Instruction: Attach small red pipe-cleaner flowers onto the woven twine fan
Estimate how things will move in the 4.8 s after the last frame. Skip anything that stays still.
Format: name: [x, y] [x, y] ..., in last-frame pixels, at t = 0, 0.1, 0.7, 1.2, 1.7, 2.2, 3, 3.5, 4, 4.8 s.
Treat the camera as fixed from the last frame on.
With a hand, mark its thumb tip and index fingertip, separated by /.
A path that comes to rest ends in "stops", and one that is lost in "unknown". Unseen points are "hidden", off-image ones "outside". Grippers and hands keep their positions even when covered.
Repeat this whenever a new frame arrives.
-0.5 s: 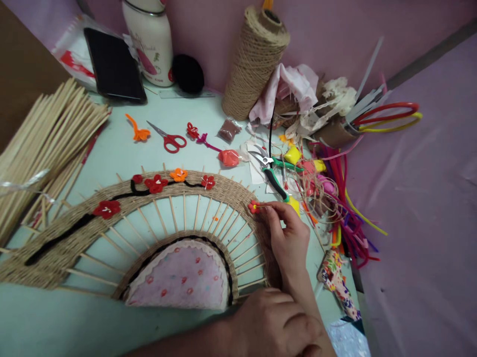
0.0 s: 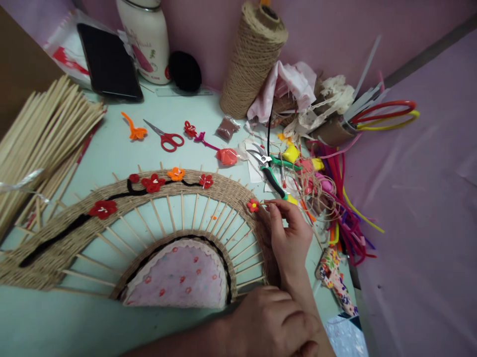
short thin wooden stick: [268, 207] [268, 208] [270, 208] [270, 208] [273, 205] [268, 208] [288, 232] [308, 320] stops
left hand: [320, 349]/[311, 333] [320, 350]/[311, 334] [320, 346]/[312, 333] [321, 345]/[313, 335] [318, 342]/[311, 336] [320, 343]/[310, 336] [294, 301]/[293, 270] [312, 326]/[303, 323] stops
right hand: [273, 207]/[268, 205] [272, 207]/[268, 205] [272, 208]/[267, 206] [269, 207]/[264, 205] [275, 207]/[271, 204] [264, 206]/[259, 205] [294, 236]/[291, 238] [273, 232]/[270, 207] [251, 224]/[252, 201] [255, 224]/[259, 199]

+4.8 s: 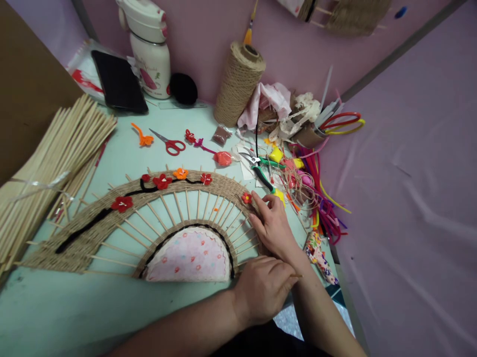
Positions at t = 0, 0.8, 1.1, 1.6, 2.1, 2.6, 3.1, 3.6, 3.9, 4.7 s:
short thin wooden stick: [296, 276] [296, 275] [296, 275] [296, 276] [296, 276] [297, 276] [297, 277] [297, 276] [292, 271] [278, 240]
left hand: [298, 278]/[295, 281] [298, 279]/[296, 280] [298, 277]/[295, 280] [299, 278]/[295, 281] [298, 278]/[295, 280] [298, 278]/[294, 283] [299, 278]/[296, 282] [299, 279]/[296, 281] [294, 272]/[292, 278] [273, 241]/[285, 230]
right hand: [250, 213]/[251, 192] [246, 214]/[247, 194] [244, 215]/[245, 196] [251, 215]/[251, 195] [245, 211]/[246, 193] [245, 214]/[244, 197] [251, 216]/[251, 197] [248, 209]/[249, 192] [247, 211]/[247, 194] [276, 261]/[274, 255]

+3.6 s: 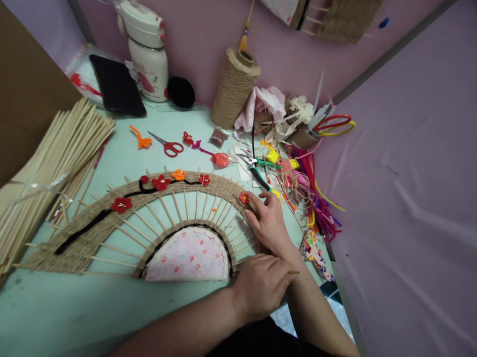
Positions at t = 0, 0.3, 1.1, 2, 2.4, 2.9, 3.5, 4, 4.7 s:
short thin wooden stick: [294, 272] [289, 267] [274, 238] [254, 193] [253, 194] [252, 194] [252, 192] [250, 195] [253, 197]
left hand: [296, 274]/[293, 277] [290, 268]/[289, 275] [270, 239]/[282, 228] [284, 258]/[287, 257] [285, 258]/[287, 257] [286, 259]/[287, 260] stops
right hand: [245, 209]/[246, 192] [245, 211]/[245, 194] [273, 258]/[271, 252] [258, 192]/[253, 194] [256, 193]/[251, 195] [255, 191]/[249, 192] [258, 192]/[253, 193] [251, 195]/[246, 196] [254, 199]/[251, 200]

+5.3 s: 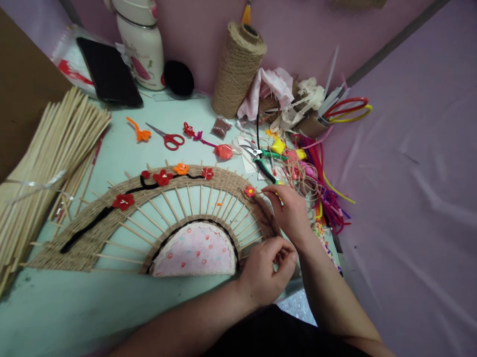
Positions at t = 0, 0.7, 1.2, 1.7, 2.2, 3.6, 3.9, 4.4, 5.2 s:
left hand: [295, 256]/[296, 258] [304, 274]/[303, 271] stops
right hand: [267, 192]/[262, 192] [268, 210]/[260, 191] [266, 208]/[254, 191] [259, 208]/[248, 194] [256, 204]/[246, 192] [264, 204]/[251, 188] [265, 208]/[254, 190] [269, 207]/[257, 190] [259, 209]/[248, 193]

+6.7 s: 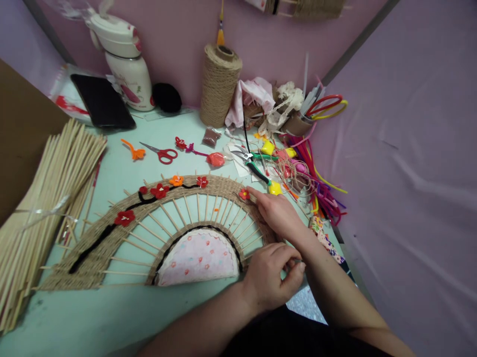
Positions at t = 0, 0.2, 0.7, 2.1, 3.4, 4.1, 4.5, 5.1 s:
left hand: [303, 266]/[302, 266] [302, 265]/[302, 266] [302, 265]/[301, 265] [272, 268]/[270, 258] [250, 213]/[249, 208] [262, 226]/[260, 222] [258, 225]/[259, 221] [259, 223]/[259, 221]
right hand: [262, 202]/[248, 188] [259, 204]/[244, 189] [267, 200]/[256, 182] [291, 197]/[293, 193] [277, 213]/[271, 213] [283, 217]/[275, 218] [277, 220]/[270, 222] [273, 222]/[266, 223]

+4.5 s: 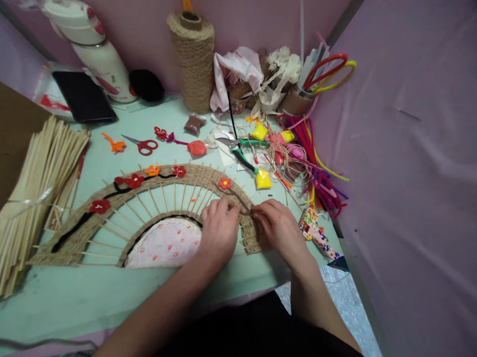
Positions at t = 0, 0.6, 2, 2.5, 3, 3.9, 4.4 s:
left hand: [238, 216]/[240, 212] [240, 214]/[242, 212] [241, 210]/[240, 209] [234, 201]/[237, 203] [257, 229]/[252, 236] [211, 188]/[212, 195] [205, 159]/[196, 143]
right hand: [257, 212]/[251, 213] [253, 214]/[247, 215] [249, 214]/[243, 213] [248, 214]/[243, 216] [261, 235]/[253, 228] [290, 191]/[286, 194] [283, 185]/[281, 188]

